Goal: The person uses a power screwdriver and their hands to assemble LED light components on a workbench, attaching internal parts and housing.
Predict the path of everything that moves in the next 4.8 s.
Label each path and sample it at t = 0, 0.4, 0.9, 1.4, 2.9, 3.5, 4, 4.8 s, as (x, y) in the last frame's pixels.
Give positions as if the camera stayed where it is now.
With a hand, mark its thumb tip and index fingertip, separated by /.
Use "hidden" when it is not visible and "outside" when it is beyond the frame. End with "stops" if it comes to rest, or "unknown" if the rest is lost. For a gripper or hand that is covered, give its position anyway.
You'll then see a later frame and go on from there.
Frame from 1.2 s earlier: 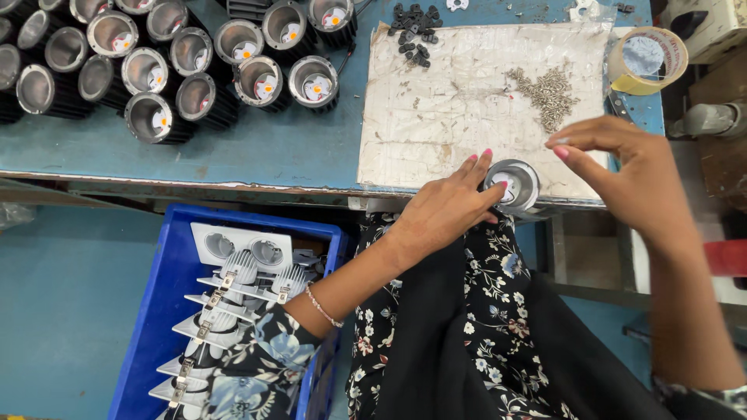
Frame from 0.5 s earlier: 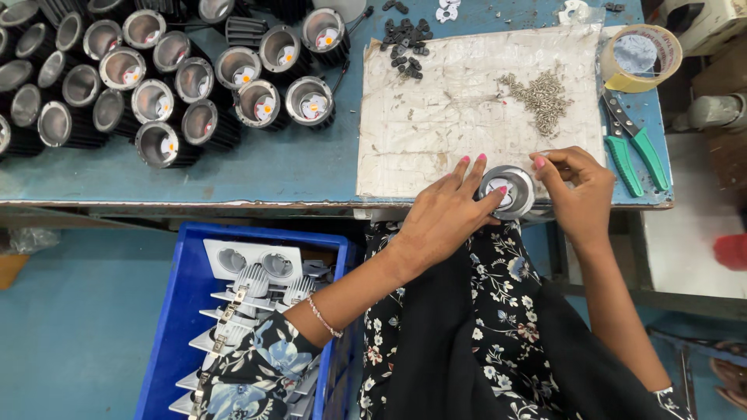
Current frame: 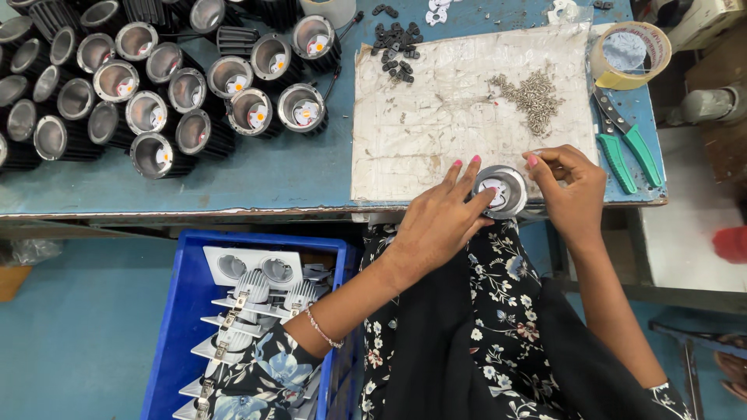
round LED light housing with white insert: (500, 191) (498, 194) (498, 192) (497, 196) (493, 200) (534, 252) (484, 203) (489, 199)
left hand: (488, 226)/(492, 189) (493, 229)/(491, 192) (491, 228)/(491, 192) (485, 229)/(492, 197) (496, 231)/(490, 197) (525, 285)/(537, 245) (475, 231)/(481, 201) (466, 225)/(480, 194)
right hand: (531, 160)/(530, 155) (530, 160)/(529, 156) (531, 161)/(528, 155) (525, 231)/(514, 203) (511, 239)/(506, 226) (520, 260)/(522, 232) (542, 210)/(537, 198) (498, 242)/(503, 196)

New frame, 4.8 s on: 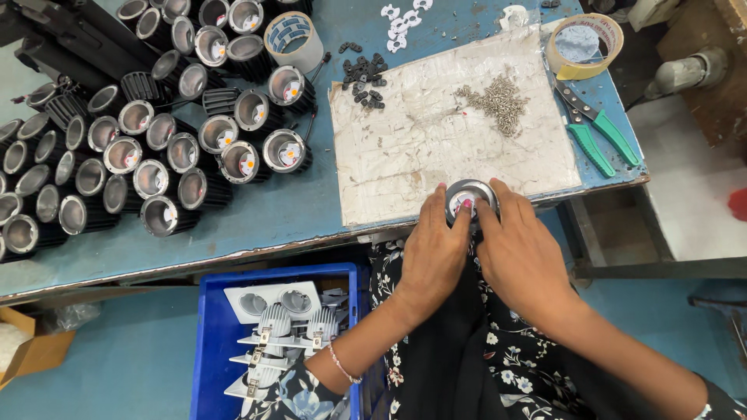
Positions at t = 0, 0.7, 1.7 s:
right hand: (486, 243)/(482, 198) (537, 217)/(516, 196) (523, 214)/(507, 205)

